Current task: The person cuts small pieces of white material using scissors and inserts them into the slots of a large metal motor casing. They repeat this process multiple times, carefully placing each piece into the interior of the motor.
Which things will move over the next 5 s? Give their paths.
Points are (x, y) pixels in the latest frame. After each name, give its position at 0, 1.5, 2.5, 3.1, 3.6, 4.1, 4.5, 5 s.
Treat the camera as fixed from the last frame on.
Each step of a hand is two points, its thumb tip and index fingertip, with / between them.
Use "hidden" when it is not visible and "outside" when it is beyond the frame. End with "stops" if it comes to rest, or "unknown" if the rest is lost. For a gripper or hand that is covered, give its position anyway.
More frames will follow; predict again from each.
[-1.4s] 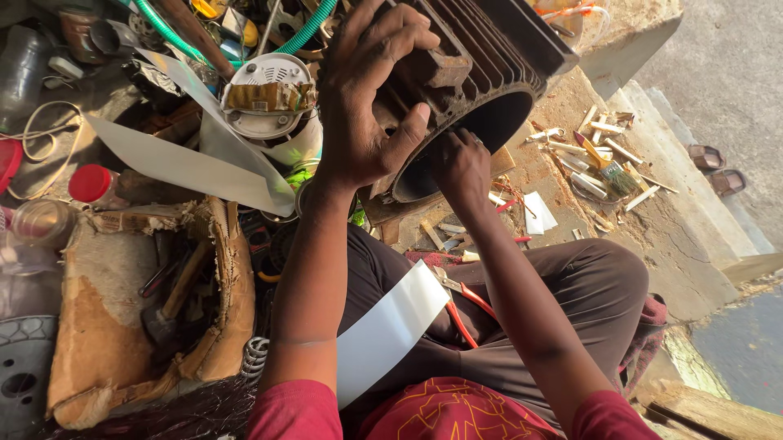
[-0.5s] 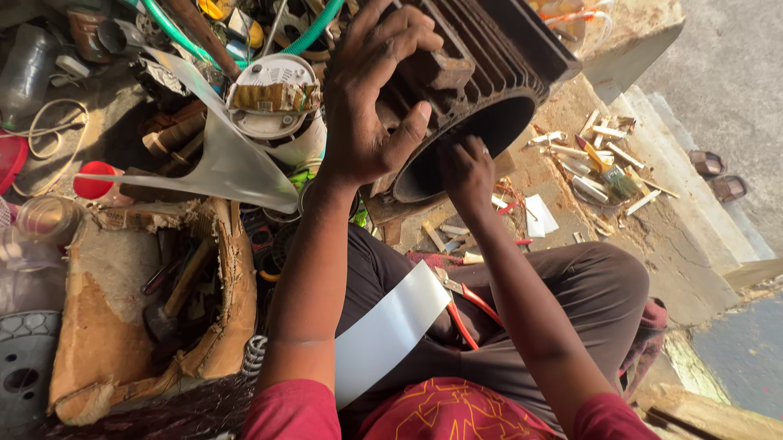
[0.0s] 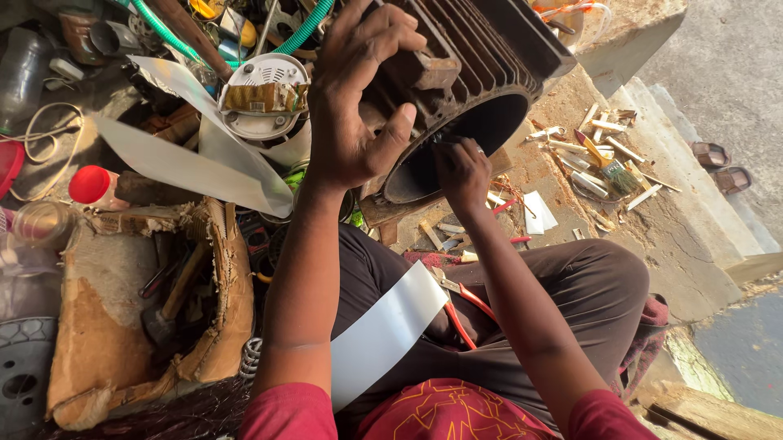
left hand: (408, 105)/(414, 42) (400, 17)/(407, 20) (408, 35)/(414, 39) (401, 44)/(408, 49) (399, 48)/(407, 53) (398, 44)/(406, 50) (306, 82)/(315, 76) (343, 226)/(353, 226)
right hand: (437, 146)/(442, 145) (471, 117)/(480, 113) (481, 119)/(487, 117) (476, 125)/(481, 112) (475, 127)/(480, 117) (496, 138)/(499, 119) (559, 201)/(587, 189) (585, 197)/(594, 193)

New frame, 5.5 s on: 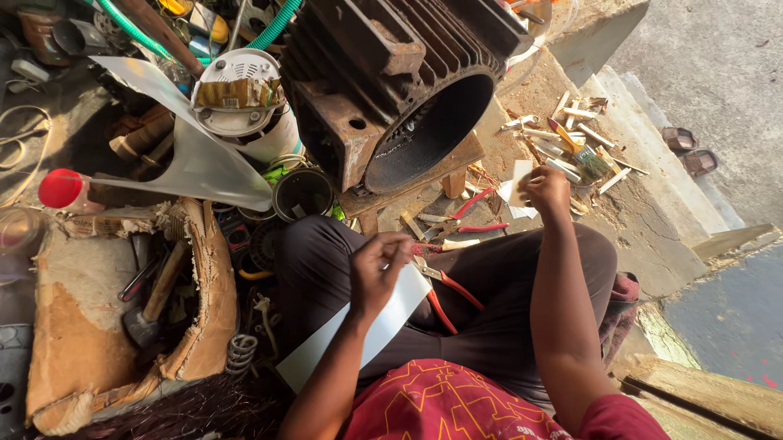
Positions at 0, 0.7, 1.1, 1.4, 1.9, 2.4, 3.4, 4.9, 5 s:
small white insulation strip: (524, 186) (444, 242) (445, 245) (432, 245) (421, 226) (427, 223) (436, 265) (388, 256) (384, 261)
left hand: (408, 246)/(409, 241) (435, 242)/(433, 219) (418, 237)/(424, 222) (422, 239)/(418, 221) (401, 224)/(406, 212) (409, 242)/(407, 221) (422, 245)/(421, 230) (395, 226)/(399, 228) (388, 232)/(398, 233)
right hand: (520, 181)/(519, 178) (444, 247)/(453, 233) (458, 228)/(457, 226) (450, 230)/(443, 217) (444, 252)/(445, 231) (449, 251)/(449, 234) (442, 244)/(440, 230) (432, 314)/(443, 294) (435, 322)/(445, 304)

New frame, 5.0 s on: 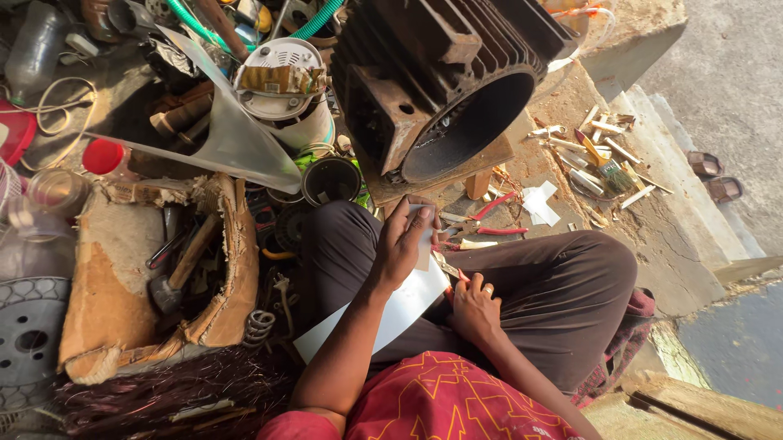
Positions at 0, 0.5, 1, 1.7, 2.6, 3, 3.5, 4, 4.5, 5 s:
orange-handled snips: (454, 276) (485, 250) (481, 247) (482, 243) (482, 244) (475, 281) (482, 276) stops
small white insulation strip: (421, 237) (416, 233) (425, 231) (427, 232) (417, 230) (451, 245) (466, 266) (469, 267) (467, 264) (470, 258)
left hand: (427, 211)/(436, 213) (430, 231)/(433, 237) (442, 234)/(443, 235) (442, 237)/(447, 236) (419, 210)/(432, 202) (459, 242)/(457, 239) (461, 241)/(464, 238) (461, 239)/(464, 232) (467, 241)/(471, 230) (471, 241)/(471, 229)
right hand: (453, 308)/(464, 291) (504, 289)/(501, 252) (506, 284)/(497, 230) (503, 279)/(493, 232) (499, 281)/(501, 239) (471, 273)/(479, 247) (480, 253)/(475, 242) (478, 248)/(477, 240) (483, 245)/(479, 238) (483, 240)/(484, 232)

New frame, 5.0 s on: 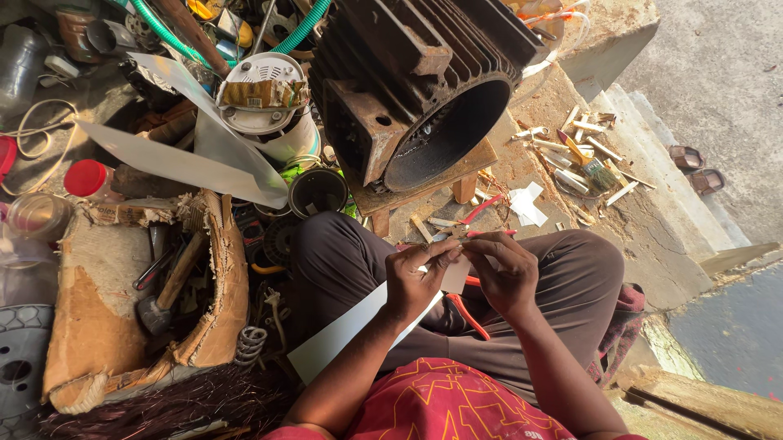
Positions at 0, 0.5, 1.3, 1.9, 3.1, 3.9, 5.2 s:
small white insulation strip: (455, 270) (457, 271) (462, 267) (458, 266) (458, 255) (462, 248) (471, 257)
right hand: (469, 251)/(468, 243) (465, 253)/(467, 242) (471, 250)/(471, 244) (471, 249)/(471, 246) (470, 248)/(468, 240) (475, 244)/(476, 237) (483, 256)/(488, 251)

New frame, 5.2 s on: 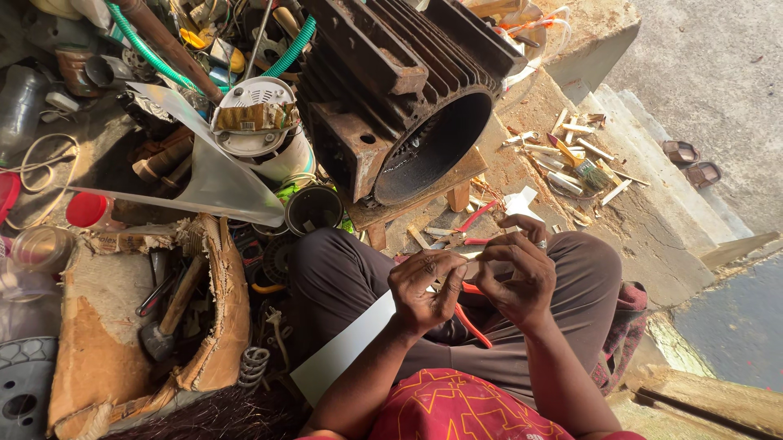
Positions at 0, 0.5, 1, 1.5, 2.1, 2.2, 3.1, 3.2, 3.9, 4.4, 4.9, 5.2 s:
small white insulation strip: (469, 266) (446, 264) (440, 252) (491, 260) (460, 261) (458, 261) (459, 239) (456, 250) (448, 264) (450, 265) stops
left hand: (462, 265)/(462, 260) (426, 256)/(429, 254) (436, 248)/(431, 245) (414, 237)/(413, 236) (455, 257)/(450, 253) (451, 255)/(442, 252) (444, 262)/(440, 260) (446, 270)/(438, 241) (441, 240)/(442, 232) (446, 250)/(441, 243) stops
right hand: (480, 264)/(485, 259) (486, 260)/(487, 239) (447, 256)/(442, 247) (501, 258)/(506, 252) (469, 260)/(468, 257) (477, 261)/(475, 259) (487, 226)/(487, 215) (476, 235)/(475, 225) (456, 245)/(454, 236) (460, 246)/(459, 240) (461, 249)/(461, 244) (456, 253)/(459, 249)

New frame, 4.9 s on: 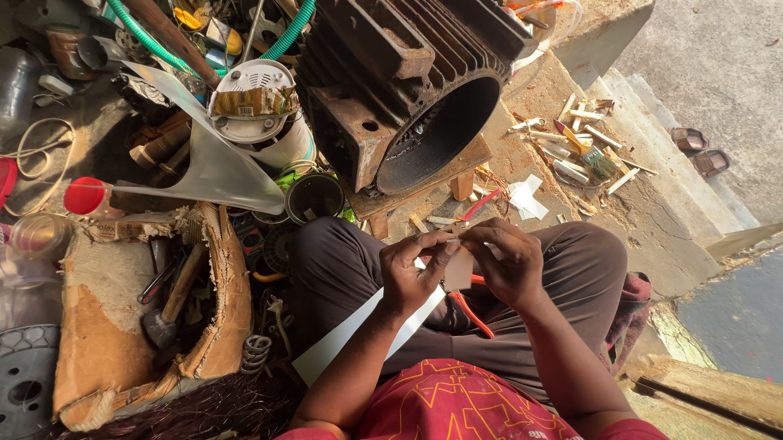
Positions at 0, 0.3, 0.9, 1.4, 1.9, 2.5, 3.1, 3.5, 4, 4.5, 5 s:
small white insulation strip: (458, 265) (457, 264) (458, 251) (423, 246) (436, 241) (430, 290) (417, 270) (451, 243) (459, 244) (465, 236) (465, 262)
left hand: (454, 246)/(449, 235) (450, 245)/(449, 238) (453, 240)/(453, 234) (413, 237)/(415, 233) (429, 242)/(422, 226) (410, 262)/(403, 276) (417, 278)/(383, 259) (451, 243)/(417, 234) (438, 228)/(409, 238) (466, 240)/(467, 229) (461, 260)/(459, 249)
right hand: (466, 242)/(467, 236) (461, 246)/(465, 241) (460, 241)/(463, 233) (500, 218)/(504, 213) (447, 241)/(441, 232) (454, 273)/(444, 259) (430, 277)/(424, 269) (461, 246)/(458, 236) (485, 241)/(484, 236) (481, 228)/(480, 227) (472, 251)/(474, 248)

